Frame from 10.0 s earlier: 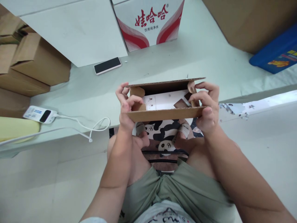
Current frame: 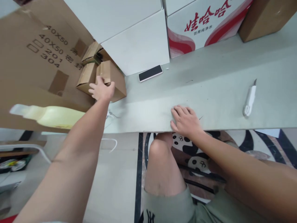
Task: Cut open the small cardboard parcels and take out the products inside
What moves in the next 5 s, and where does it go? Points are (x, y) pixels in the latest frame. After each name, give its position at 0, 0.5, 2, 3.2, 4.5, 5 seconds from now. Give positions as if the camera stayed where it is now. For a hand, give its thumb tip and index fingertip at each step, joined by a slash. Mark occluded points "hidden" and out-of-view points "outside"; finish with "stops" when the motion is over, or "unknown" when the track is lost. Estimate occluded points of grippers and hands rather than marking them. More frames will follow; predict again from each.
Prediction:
taped brown cardboard parcel: (112, 79) (130, 100) (144, 88) (237, 97) hidden (237, 94)
white utility knife: (250, 99) (250, 99) (256, 89) outside outside outside
left hand: (114, 83)/(104, 81) (130, 112)/(114, 103) (135, 86)/(130, 88) (207, 111)/(191, 91) unknown
right hand: (172, 120)/(170, 110) (189, 135)/(183, 126) (233, 101)/(234, 102) outside (243, 107)/(249, 113) (240, 107)/(244, 114)

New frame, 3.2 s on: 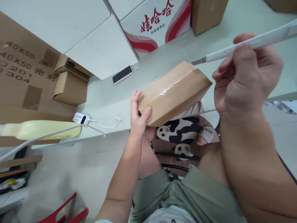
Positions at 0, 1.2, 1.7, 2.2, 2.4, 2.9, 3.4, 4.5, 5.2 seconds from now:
taped brown cardboard parcel: (173, 93) hidden (172, 91) (174, 91) (173, 92) (171, 94) (173, 95) (169, 96) (160, 96)
white utility knife: (246, 45) (168, 99) (166, 100) (164, 102) (172, 95) (209, 68) hidden (220, 66) (220, 66)
right hand: (236, 38)/(234, 41) (148, 106)/(159, 108) (148, 106)/(158, 109) (149, 109)/(160, 113) (154, 101)/(166, 108) (186, 74)/(193, 83) unknown

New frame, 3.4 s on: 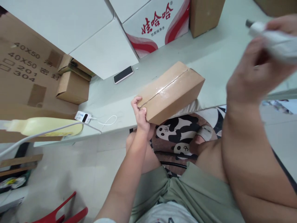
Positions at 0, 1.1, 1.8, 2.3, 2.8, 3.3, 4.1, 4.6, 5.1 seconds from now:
taped brown cardboard parcel: (170, 92) (167, 93) (158, 93) (158, 92) (159, 94) (159, 95) (162, 98) (159, 99) (158, 98)
white utility knife: hidden (212, 65) (212, 65) (201, 72) (198, 75) (198, 72) (245, 45) (224, 76) (192, 79)
left hand: (144, 108)/(139, 100) (155, 117)/(141, 107) (144, 110)/(139, 107) (141, 109)/(136, 100) (142, 115)/(136, 104) (142, 114)/(137, 105) (133, 112)/(133, 112) (133, 111)/(135, 117) (132, 111)/(136, 116)

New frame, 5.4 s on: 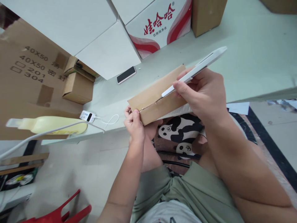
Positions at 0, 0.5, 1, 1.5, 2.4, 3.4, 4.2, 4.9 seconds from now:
white utility knife: (193, 73) (191, 75) (191, 75) (221, 62) (187, 77) (192, 74) (282, 43) hidden
left hand: (135, 109)/(139, 116) (135, 108)/(139, 116) (136, 108)/(139, 117) (133, 107)/(139, 110) (134, 107)/(139, 112) (136, 107)/(139, 115) (134, 104)/(137, 109) (138, 115)/(135, 94)
right hand: (171, 83)/(174, 82) (171, 85)/(175, 83) (168, 86)/(176, 87) (183, 76)/(190, 78) (167, 87)/(169, 88) (171, 83)/(170, 81) (255, 40)/(249, 44) (198, 74)/(187, 74)

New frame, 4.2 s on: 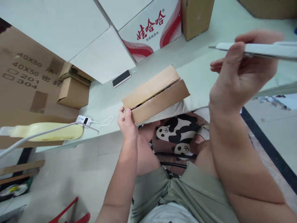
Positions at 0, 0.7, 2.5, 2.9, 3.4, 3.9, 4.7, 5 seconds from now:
taped brown cardboard parcel: (156, 95) (155, 95) (150, 91) (151, 90) (154, 86) (153, 89) (147, 90) (149, 89)
white utility knife: (255, 50) hidden (202, 79) stops
yellow WATER product pack: hidden (153, 96) (157, 87) (160, 86) (158, 86) (162, 83) (151, 86) (153, 83)
left hand: (127, 108)/(132, 112) (131, 119)/(129, 98) (146, 97)/(139, 96) (150, 94)/(144, 99) (151, 88)/(142, 91) (162, 84)/(154, 94) (142, 84)/(134, 91) (155, 72)/(143, 90)
right hand: (230, 47)/(226, 51) (187, 78)/(177, 78) (176, 83)/(172, 80) (175, 84)/(175, 81) (178, 87)/(178, 80) (170, 87)/(169, 82) (167, 88)/(165, 81) (156, 96)/(159, 78)

